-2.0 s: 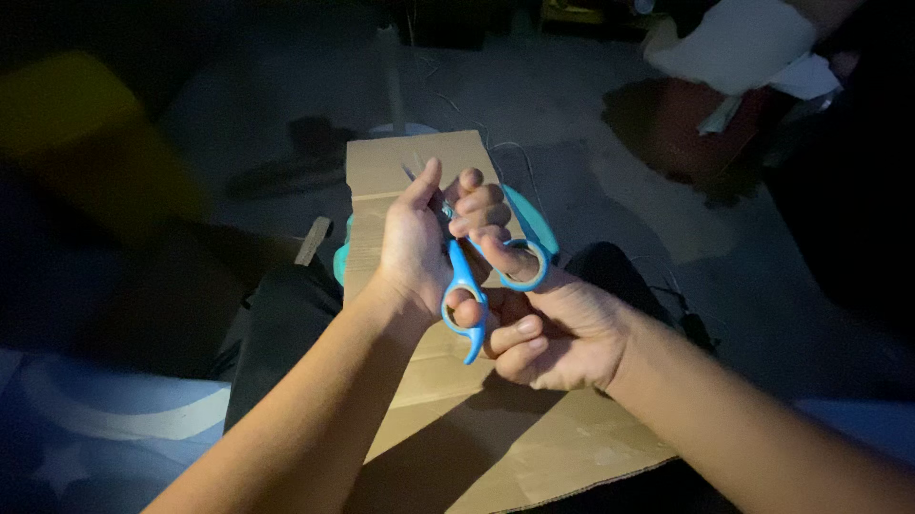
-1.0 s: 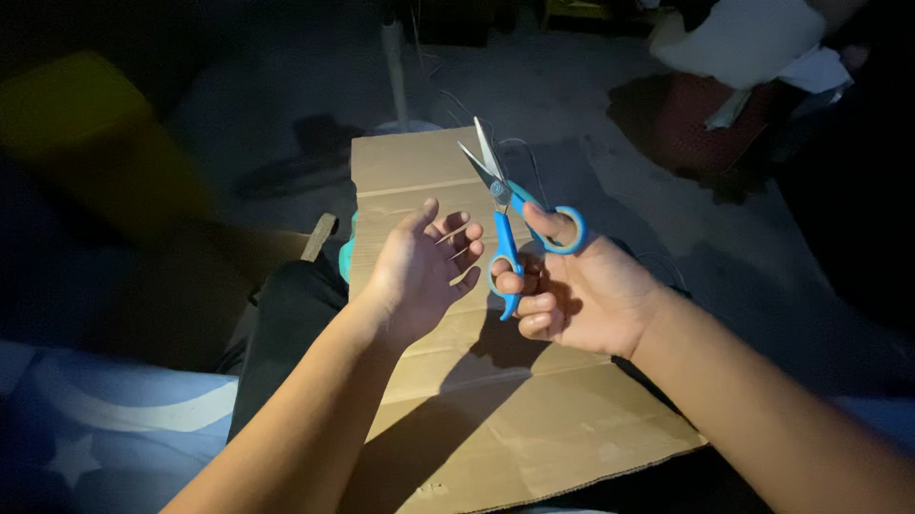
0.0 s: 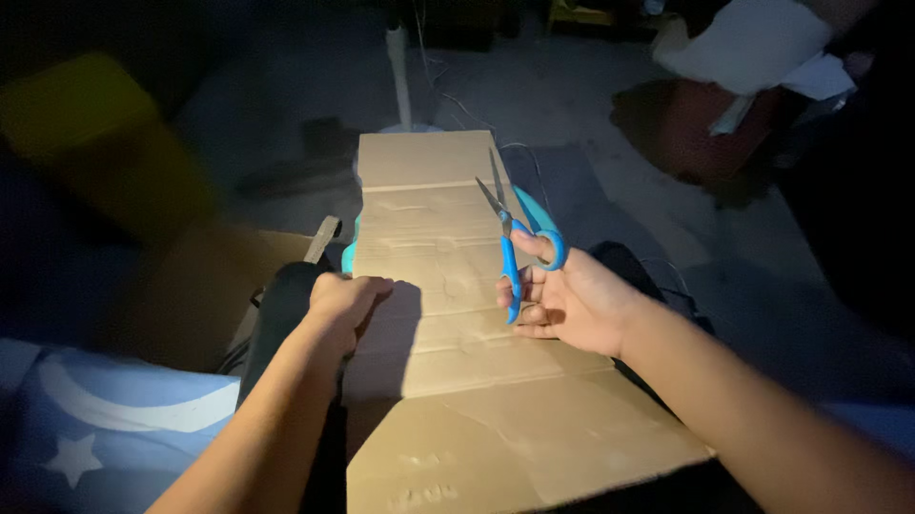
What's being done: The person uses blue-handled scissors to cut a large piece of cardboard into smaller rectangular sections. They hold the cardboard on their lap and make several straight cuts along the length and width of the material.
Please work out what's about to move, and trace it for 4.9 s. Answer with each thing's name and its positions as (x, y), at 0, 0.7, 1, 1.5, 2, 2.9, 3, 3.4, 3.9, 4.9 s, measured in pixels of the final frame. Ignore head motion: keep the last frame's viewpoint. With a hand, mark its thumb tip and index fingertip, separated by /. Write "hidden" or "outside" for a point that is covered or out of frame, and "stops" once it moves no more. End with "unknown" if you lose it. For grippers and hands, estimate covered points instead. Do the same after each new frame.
blue-handled scissors: (513, 238) (581, 167) (567, 151) (576, 207) (573, 251) (541, 228) (540, 224) (543, 229) (543, 250) (530, 257)
large cardboard sheet: (450, 317) (370, 163) (348, 169) (349, 125) (304, 111) (293, 118) (282, 115) (291, 110) (294, 124) (287, 141)
left hand: (386, 284)/(382, 294) (348, 197)/(351, 197) (354, 199)/(383, 202) (429, 191)/(446, 195) (424, 146)/(452, 154) (433, 168)/(452, 171) (436, 166)/(457, 172) (450, 170)/(471, 176) (444, 184)/(462, 185) (444, 199)/(463, 204)
right hand: (518, 231)/(506, 286) (583, 176)/(566, 222) (571, 169)/(555, 214) (576, 231)/(557, 270) (571, 283)/(558, 313) (553, 239)/(535, 298) (553, 234)/(535, 295) (557, 239)/(535, 296) (541, 272)/(542, 307) (529, 282)/(528, 311)

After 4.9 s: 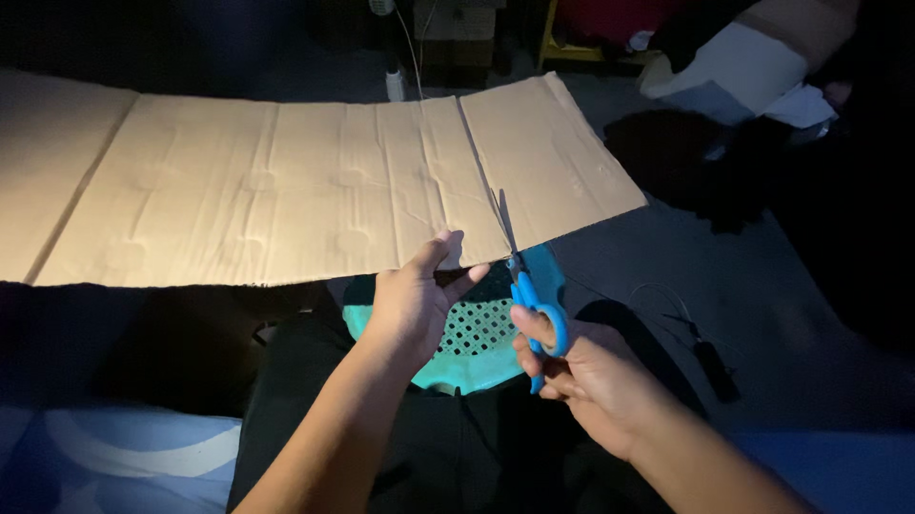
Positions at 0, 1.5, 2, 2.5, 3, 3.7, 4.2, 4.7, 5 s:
blue-handled scissors: (523, 288) (527, 292) (538, 290) (534, 287) (532, 284) (537, 302) (606, 211) (591, 248) (593, 264)
large cardboard sheet: (307, 188) (317, 205) (324, 194) (319, 210) (321, 197) (331, 199) (331, 177) (346, 230) (390, 243)
left hand: (441, 235)/(458, 239) (450, 248)/(471, 249) (463, 260)/(481, 262) (452, 252)/(470, 252) (455, 259)/(473, 261) (441, 221)/(458, 220) (441, 209)/(455, 209) (455, 242)/(473, 239) (472, 240)/(486, 240)
right hand: (523, 311)/(523, 340) (526, 309)/(531, 331) (550, 275)/(516, 349) (527, 306)/(533, 328) (534, 292)/(533, 331) (546, 357)/(534, 330) (600, 216)/(571, 228) (561, 235)/(564, 230) (572, 246)/(575, 238)

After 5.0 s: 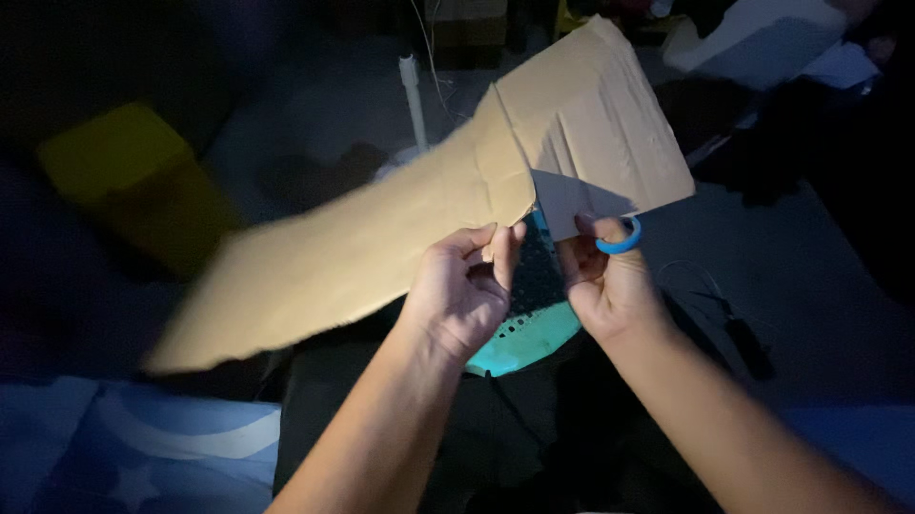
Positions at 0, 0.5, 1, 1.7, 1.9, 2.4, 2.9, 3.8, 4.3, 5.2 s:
blue-handled scissors: (619, 240) (668, 206) (589, 264) (569, 264) (571, 266) (547, 254) (554, 241) (553, 246) (555, 248) (552, 233)
large cardboard sheet: (407, 228) (341, 217) (294, 167) (281, 164) (279, 167) (307, 221) (335, 213) (339, 227) (338, 213) (341, 225)
left hand: (491, 221)/(505, 221) (452, 223)/(470, 219) (438, 227)/(457, 228) (441, 240)/(457, 251) (448, 251)/(465, 256) (482, 264)/(497, 269) (489, 253)/(501, 261) (495, 270)/(507, 274) (497, 275)/(507, 281) (501, 283)/(517, 288)
right hand: (596, 223)/(599, 214) (635, 222)/(624, 238) (623, 259)/(616, 336) (607, 249)/(591, 334) (602, 243)/(593, 321) (558, 244)/(549, 310) (554, 227)/(546, 290) (551, 233)/(528, 300) (548, 229)/(538, 292) (567, 228)/(564, 268)

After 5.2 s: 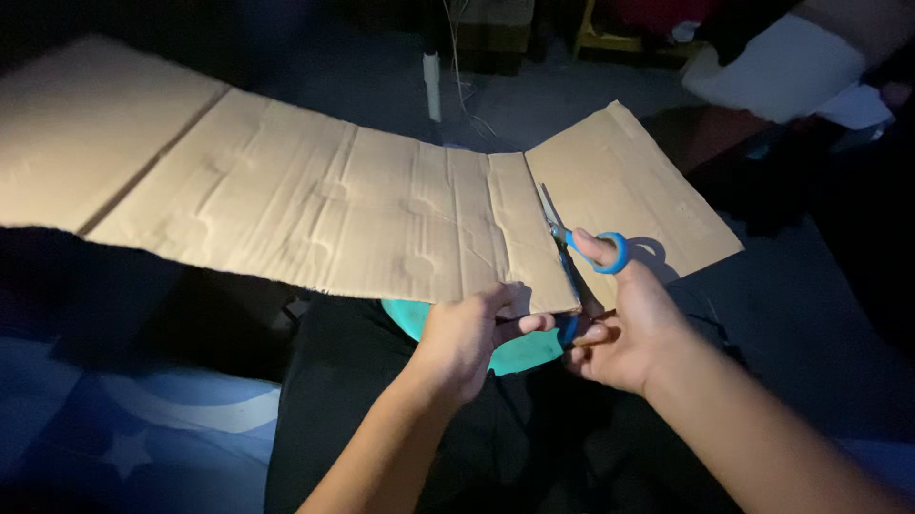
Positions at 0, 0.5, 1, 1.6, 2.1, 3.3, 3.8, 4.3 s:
blue-handled scissors: (569, 243) (567, 235) (555, 262) (658, 178) (641, 192) (645, 261) (619, 295) (593, 265)
large cardboard sheet: (357, 211) (360, 204) (327, 169) (307, 154) (347, 220) (345, 224) (339, 233) (362, 256)
left hand: (513, 287)/(527, 294) (510, 275)/(523, 287) (469, 236)/(482, 239) (466, 251)/(474, 243) (509, 303)/(525, 309) (498, 317)/(518, 328) (488, 321)/(507, 329) (516, 330)/(537, 336)
right hand: (585, 239)/(578, 278) (565, 244)/(572, 262) (575, 265)/(564, 315) (719, 172)/(588, 234) (679, 177)/(590, 229) (700, 244)/(626, 317) (673, 275)/(611, 364) (608, 258)/(547, 295)

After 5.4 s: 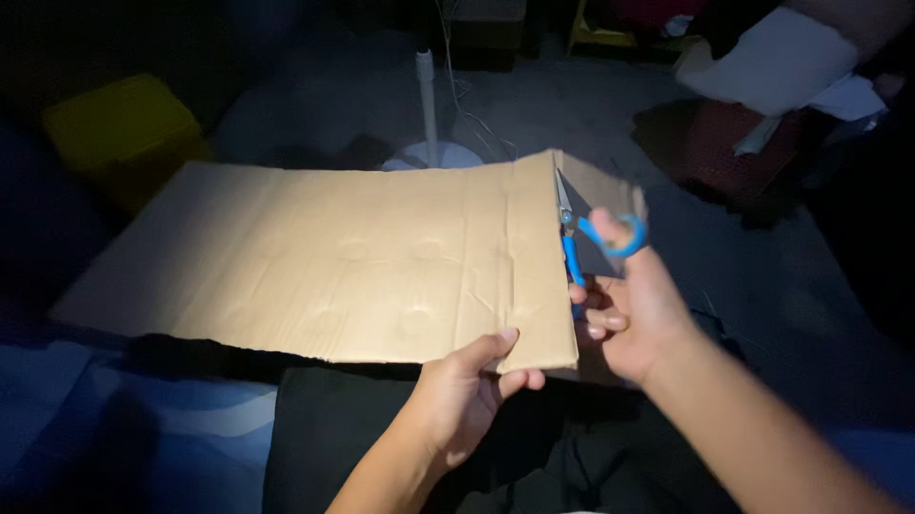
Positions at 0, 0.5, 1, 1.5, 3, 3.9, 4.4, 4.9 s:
blue-handled scissors: (576, 236) (572, 236) (574, 238) (572, 231) (578, 219) (564, 232) (546, 217) (529, 236)
large cardboard sheet: (343, 264) (328, 259) (326, 256) (329, 253) (333, 246) (327, 256) (291, 258) (275, 259)
small cardboard rectangle: hidden hidden hidden hidden hidden hidden (586, 329) (560, 315)
left hand: (508, 331)/(529, 331) (508, 329)/(530, 331) (502, 328)/(524, 333) (499, 320)/(518, 322) (519, 313)/(520, 303) (509, 311)/(518, 304) (493, 318)/(508, 314) (482, 322)/(493, 318)
right hand: (594, 212)/(565, 268) (580, 221)/(567, 257) (590, 217)/(571, 261) (591, 211)/(574, 252) (596, 194)/(593, 220) (561, 218)/(546, 257) (565, 188)/(544, 240) (522, 224)/(521, 259)

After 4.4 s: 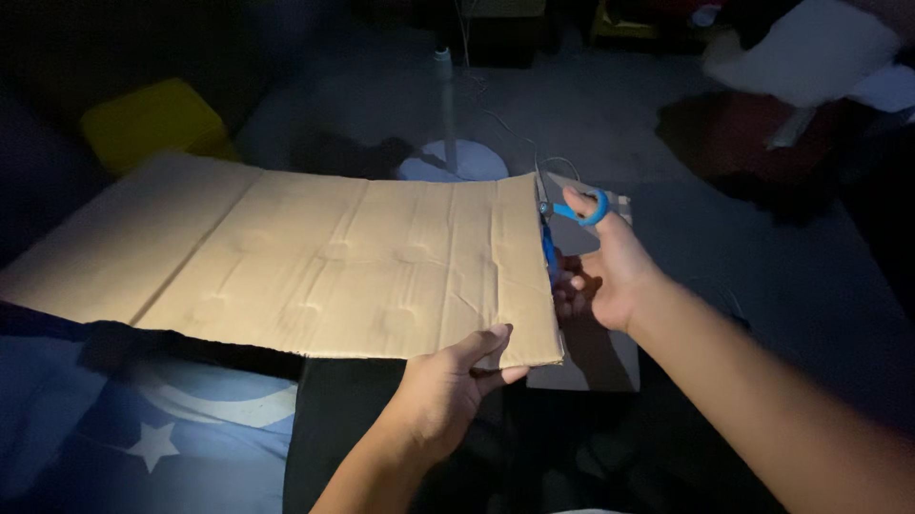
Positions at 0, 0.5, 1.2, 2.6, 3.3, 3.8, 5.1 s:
blue-handled scissors: (555, 221) (538, 240) (522, 212) (566, 259) (643, 203) (678, 142) (542, 233)
large cardboard sheet: (300, 261) (285, 262) (270, 265) (288, 271) (365, 210) (484, 258) (326, 264)
small cardboard rectangle: (593, 336) (567, 321) stops
left hand: (500, 323)/(516, 319) (489, 327)/(501, 322) (487, 334)/(495, 328) (453, 363)/(452, 349) (355, 351)/(375, 317) (336, 346)/(351, 353) (454, 250)/(468, 275)
right hand: (574, 193)/(553, 244) (531, 228)/(530, 263) (523, 191)/(514, 247) (547, 262)/(559, 275) (642, 172)/(603, 228) (708, 113)/(625, 152) (496, 252)/(496, 262)

